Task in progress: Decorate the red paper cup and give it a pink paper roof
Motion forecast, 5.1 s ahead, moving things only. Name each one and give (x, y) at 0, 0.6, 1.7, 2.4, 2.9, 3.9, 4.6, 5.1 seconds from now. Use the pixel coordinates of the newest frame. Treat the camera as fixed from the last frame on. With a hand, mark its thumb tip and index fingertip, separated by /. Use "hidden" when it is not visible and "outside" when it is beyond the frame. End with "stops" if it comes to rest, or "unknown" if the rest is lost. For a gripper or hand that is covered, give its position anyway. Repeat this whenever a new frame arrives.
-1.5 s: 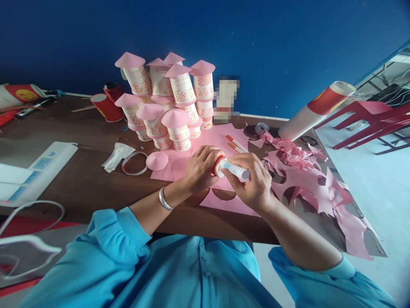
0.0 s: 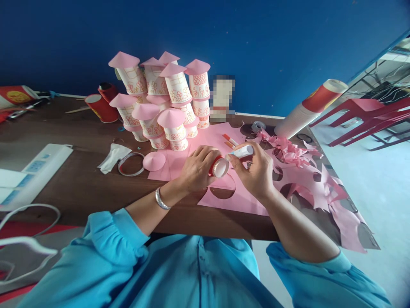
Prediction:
red paper cup: (218, 167) (215, 164) (219, 167) (217, 164) (214, 161) (216, 162) (212, 158) (212, 160)
white glue tube: (241, 151) (245, 149) (236, 156) (239, 153) (236, 156) (238, 156) (225, 168) (238, 149)
left hand: (215, 168)/(221, 158) (216, 168)/(219, 154) (215, 173)/(222, 159) (214, 169)/(218, 155) (213, 166)/(215, 152) (216, 164)/(219, 153) (212, 163)/(214, 152) (220, 170)/(214, 153)
right hand: (228, 154)/(236, 153) (231, 151)/(237, 150) (225, 159)/(228, 155) (229, 154)/(232, 153) (227, 156)/(229, 155) (226, 156)/(231, 155) (217, 169)/(219, 169) (236, 150)/(237, 146)

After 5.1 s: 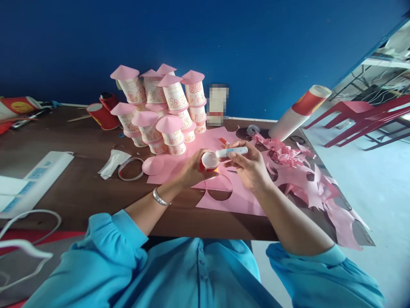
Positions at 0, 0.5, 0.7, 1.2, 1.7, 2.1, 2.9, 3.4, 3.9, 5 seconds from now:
white glue tube: (232, 151) (225, 155) (215, 165) (212, 158) (211, 157) (212, 157) (222, 155) (218, 162) (211, 164) (240, 155)
left hand: (217, 172)/(211, 156) (219, 171)/(209, 143) (220, 169)/(219, 153) (215, 162)/(214, 153) (216, 162)/(213, 154) (216, 162)/(212, 155) (195, 176)/(196, 170) (194, 165)/(188, 158) (201, 168)/(195, 164) (155, 173)/(157, 156)
right hand: (229, 153)/(231, 149) (235, 148)/(228, 156) (228, 152)/(222, 165) (224, 158)/(220, 153) (224, 159)/(223, 154) (224, 160)/(222, 154) (231, 157)/(228, 154) (222, 162)/(223, 158) (213, 166)/(216, 163) (242, 155)/(241, 153)

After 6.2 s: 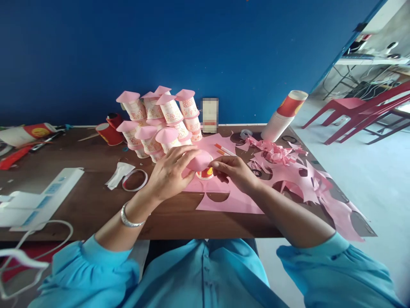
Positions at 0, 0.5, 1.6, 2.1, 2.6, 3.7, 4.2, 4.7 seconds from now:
red paper cup: (205, 173) (205, 173) (205, 173) (205, 173) (205, 173) (205, 173) (205, 172) (196, 174)
pink paper cone roof: (200, 160) (208, 156) (205, 159) (205, 158) (205, 159) (205, 158) (206, 159) (204, 168)
left hand: (191, 167)/(202, 152) (192, 159)/(195, 142) (201, 159)/(196, 165) (201, 158)/(194, 164) (201, 158)/(192, 165) (198, 159)/(192, 163) (207, 176)/(201, 158) (208, 183)/(200, 168)
right hand: (211, 162)/(212, 173) (217, 160)/(221, 168) (215, 161)/(219, 168) (216, 161)/(219, 166) (215, 159)/(218, 167) (216, 158)/(218, 167) (215, 159)/(217, 167) (213, 163)/(217, 173)

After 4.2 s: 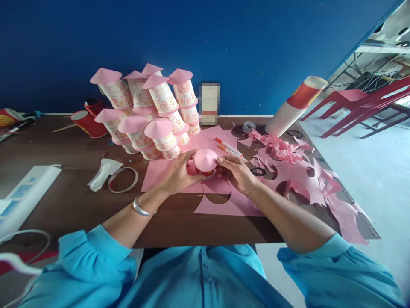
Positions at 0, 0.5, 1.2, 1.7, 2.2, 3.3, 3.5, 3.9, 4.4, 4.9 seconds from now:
red paper cup: (204, 174) (195, 176) hidden hidden hidden (199, 184) (196, 180) (195, 181) (197, 180) (200, 180)
pink paper cone roof: (206, 159) (204, 170) (204, 170) (205, 171) (205, 171) (204, 173) (203, 174) (202, 173) (200, 170) (201, 170)
left hand: (206, 175)/(199, 155) (207, 183)/(198, 167) (207, 192)/(201, 150) (215, 177)/(218, 159) (215, 180)/(217, 160) (205, 189)/(207, 169) (202, 190)/(208, 163) (203, 189)/(207, 165) (205, 186)/(201, 160) (208, 185)/(201, 163)
right hand: (217, 158)/(218, 166) (214, 164)/(218, 173) (213, 165)/(218, 173) (212, 168)/(216, 176) (213, 167)/(217, 176) (199, 183)/(205, 147) (192, 181)/(197, 149) (192, 178)/(201, 145) (192, 173)/(202, 142) (199, 171)/(211, 139)

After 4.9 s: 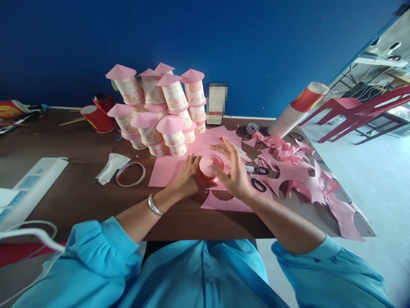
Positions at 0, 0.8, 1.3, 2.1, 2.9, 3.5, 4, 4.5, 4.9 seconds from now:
pink paper cone roof: (210, 165) (218, 162) (217, 161) (215, 163) (215, 163) (211, 165) (212, 168) stops
left hand: (213, 182)/(207, 161) (231, 174)/(229, 148) (229, 169)/(229, 165) (226, 169)/(226, 154) (225, 172)/(226, 153) (214, 182)/(214, 157) (218, 180)/(221, 160) (214, 182)/(217, 161) (214, 181)/(220, 162)
right hand: (208, 166)/(221, 137) (231, 155)/(238, 134) (227, 154)/(233, 135) (225, 155)/(229, 138) (223, 159)/(228, 139) (209, 172)/(214, 146) (206, 170)/(211, 143) stops

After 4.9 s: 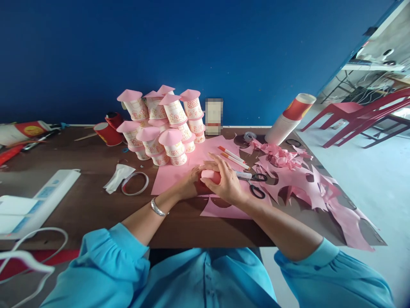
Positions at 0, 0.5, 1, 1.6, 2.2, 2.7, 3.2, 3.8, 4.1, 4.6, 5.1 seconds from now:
red paper cup: (203, 183) (203, 182) (211, 188) stops
pink paper cone roof: (210, 176) (210, 176) (212, 175) (213, 176) (213, 176) (212, 175) (218, 173) (219, 175) (218, 174) (218, 174) (211, 175)
left hand: (214, 189)/(218, 169) (213, 190)/(216, 171) (204, 170)/(206, 160) (211, 173)/(210, 165) (208, 168)/(204, 170) (206, 166)/(202, 167) (236, 181)/(237, 161) (234, 184)/(235, 180) (233, 180)/(234, 179) (229, 184)/(231, 175) (217, 188)/(217, 158)
right hand: (203, 177)/(206, 153) (203, 177)/(208, 151) (215, 168)/(220, 146) (208, 179)/(213, 150) (207, 183)/(211, 151) (217, 171)/(219, 147) (242, 148)/(242, 140) (231, 151)/(235, 142) (229, 152)/(234, 143) (227, 153)/(231, 143) (222, 160)/(223, 148)

